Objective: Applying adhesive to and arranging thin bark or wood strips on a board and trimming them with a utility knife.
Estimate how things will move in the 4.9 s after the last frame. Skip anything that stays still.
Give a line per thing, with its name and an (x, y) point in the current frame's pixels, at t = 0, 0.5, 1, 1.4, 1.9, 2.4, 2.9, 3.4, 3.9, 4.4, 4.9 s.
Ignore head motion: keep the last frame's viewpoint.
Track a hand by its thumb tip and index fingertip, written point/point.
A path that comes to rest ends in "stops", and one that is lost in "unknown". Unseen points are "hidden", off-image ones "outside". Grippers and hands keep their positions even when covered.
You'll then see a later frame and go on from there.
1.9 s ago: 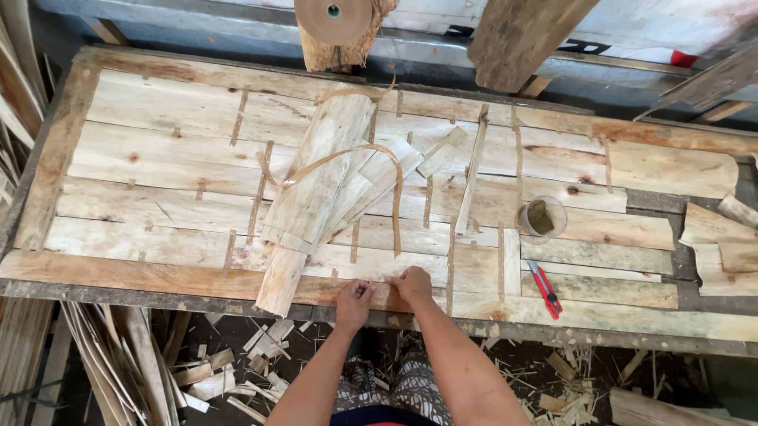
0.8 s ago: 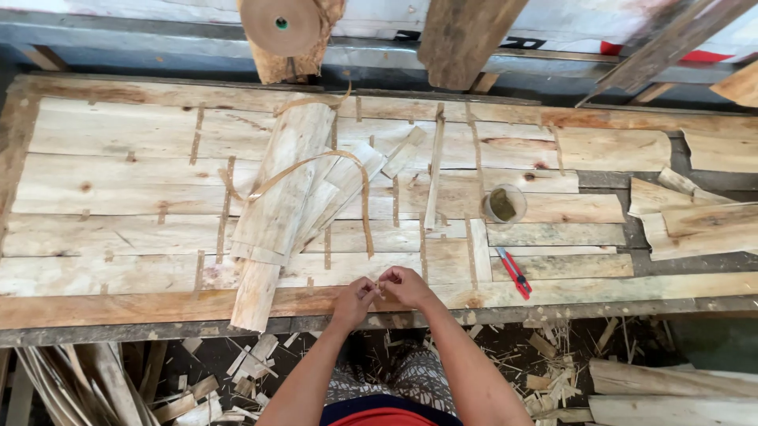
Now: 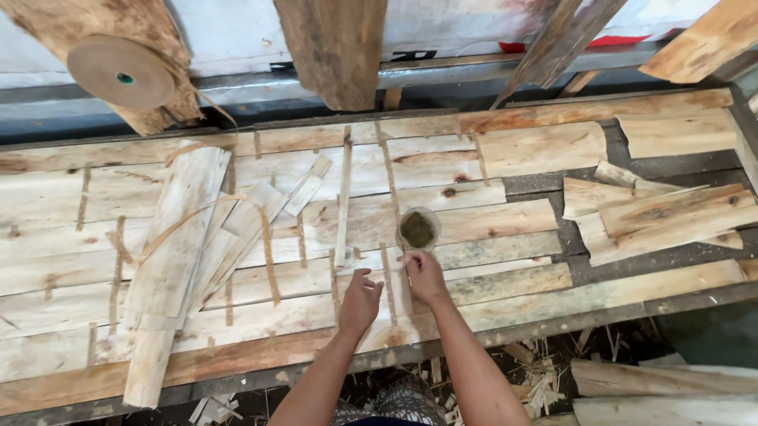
tiny piece of brown tape: (402, 258) (419, 234) (420, 234) (422, 226) (386, 296) (380, 310) stops
left hand: (380, 282)/(366, 269) (417, 256)/(416, 234) (422, 250)/(417, 230) (377, 263)/(377, 252) (366, 340)/(372, 316) (368, 343)/(372, 317) (366, 347)/(376, 316) (365, 349)/(376, 317) (368, 346)/(376, 315) stops
right hand: (409, 260)/(407, 260) (424, 234)/(423, 235) (421, 234)/(420, 235) (428, 228)/(430, 227) (392, 289)/(394, 290) (384, 306)/(385, 307) (382, 307)/(383, 308) (381, 307)/(381, 308) (379, 308)/(382, 307) (375, 309)/(386, 301) (376, 309)/(387, 300)

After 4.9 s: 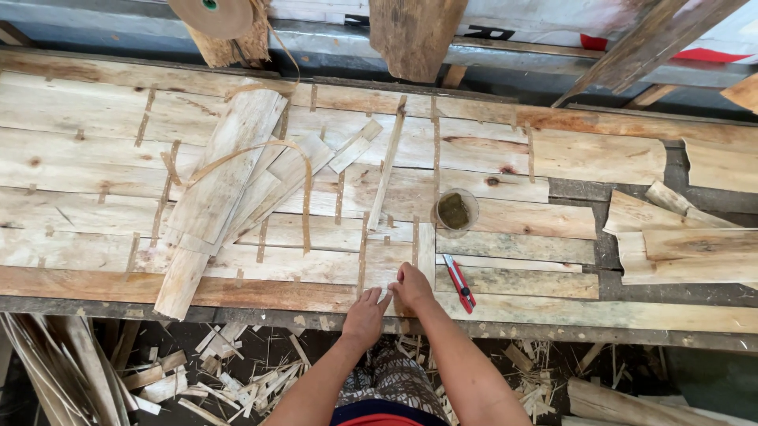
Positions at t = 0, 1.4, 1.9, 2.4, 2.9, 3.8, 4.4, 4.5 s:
long brown paper tape strip: (253, 147) (253, 147) (253, 147) (253, 147) (253, 147) (253, 147) (270, 183) (273, 199)
left hand: (376, 316)/(388, 289) (381, 311)/(386, 292) (376, 308)/(384, 296) (381, 304)/(385, 299) (385, 296)/(385, 295) (328, 247)/(318, 235) (374, 241)/(378, 232) (388, 241)/(391, 233)
right hand: (389, 284)/(401, 278) (388, 288)/(402, 281) (388, 292)/(400, 281) (384, 286)/(398, 282) (390, 279)/(398, 280) (389, 255)/(388, 258) (447, 243)/(444, 242) (467, 237)/(470, 238)

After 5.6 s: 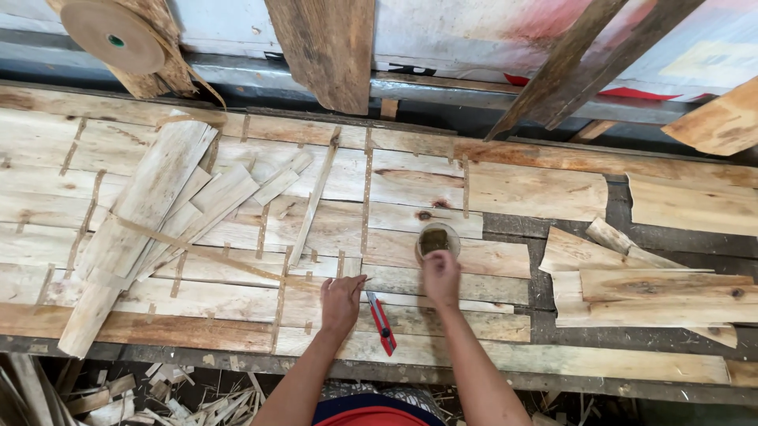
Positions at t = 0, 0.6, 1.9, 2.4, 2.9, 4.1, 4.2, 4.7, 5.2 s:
long brown paper tape strip: (219, 258) (205, 260) (206, 262) (210, 261) (178, 287) stops
torn length of brown paper tape: hidden (371, 284) (337, 283) (338, 277) (365, 282) (424, 248) (431, 247) (460, 236) (461, 242)
left hand: (359, 285)/(364, 278) (338, 291)/(339, 288) (333, 283)/(334, 282) (332, 277)/(334, 274) (309, 260)/(302, 229) (393, 268)/(393, 271) (399, 265)/(400, 267) (430, 248)/(429, 248) (430, 248)/(425, 241)
right hand: (429, 257)/(428, 256) (399, 274)/(401, 269) (337, 282)/(341, 279) (338, 274)/(343, 279) (370, 259)/(377, 250) (411, 253)/(410, 254) (421, 250)/(420, 250) (451, 237)/(453, 238) (432, 244)/(446, 246)

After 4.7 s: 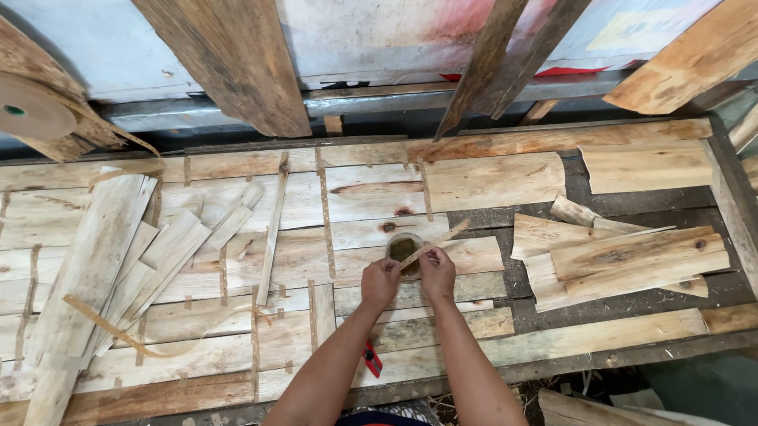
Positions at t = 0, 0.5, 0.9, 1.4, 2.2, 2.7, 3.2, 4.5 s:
torn length of brown paper tape: (428, 247) (430, 252) (433, 252) (433, 252) (411, 265) (392, 297) (386, 307) (365, 318)
left hand: (399, 266)/(399, 265) (400, 264)/(395, 258) (395, 265)/(392, 257) (398, 262)/(396, 257) (395, 288)/(392, 285) (374, 318)/(374, 309) (362, 332)/(361, 323) (350, 361)/(351, 357)
right hand: (419, 250)/(421, 250) (402, 260)/(417, 258) (401, 261)/(420, 259) (401, 260)/(423, 261) (405, 265)/(425, 266) (409, 266)/(428, 267) (409, 267)/(420, 269) (378, 275)/(382, 274)

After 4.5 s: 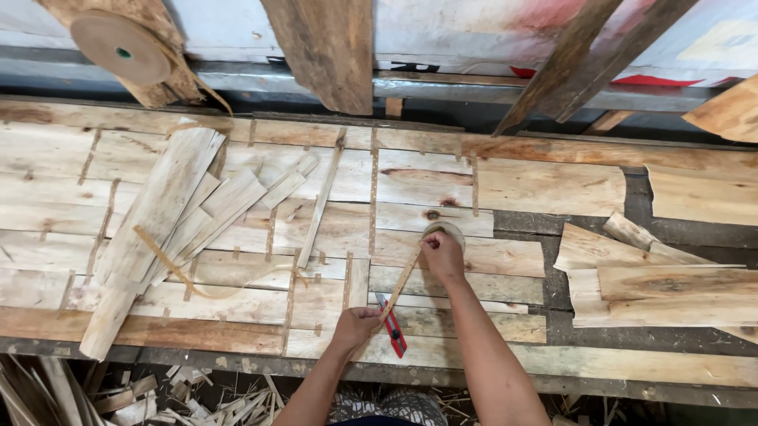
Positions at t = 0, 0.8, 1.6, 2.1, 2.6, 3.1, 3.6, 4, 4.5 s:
torn length of brown paper tape: (402, 282) (374, 334) (382, 303) (375, 303) stops
left hand: (382, 319)/(382, 316) (360, 362)/(356, 366) (377, 343)/(376, 342) (373, 344)/(367, 339) (374, 347)/(367, 341) (374, 348)/(368, 342) (373, 347)/(367, 341) (373, 347)/(366, 342) (361, 312)/(361, 303)
right hand: (420, 242)/(424, 242) (391, 308)/(396, 313) (394, 258)/(396, 259) (379, 261)/(383, 262) (378, 262)/(382, 264) (378, 263)/(382, 264) (377, 262)/(381, 264) (380, 261)/(387, 259) (385, 267)/(393, 267)

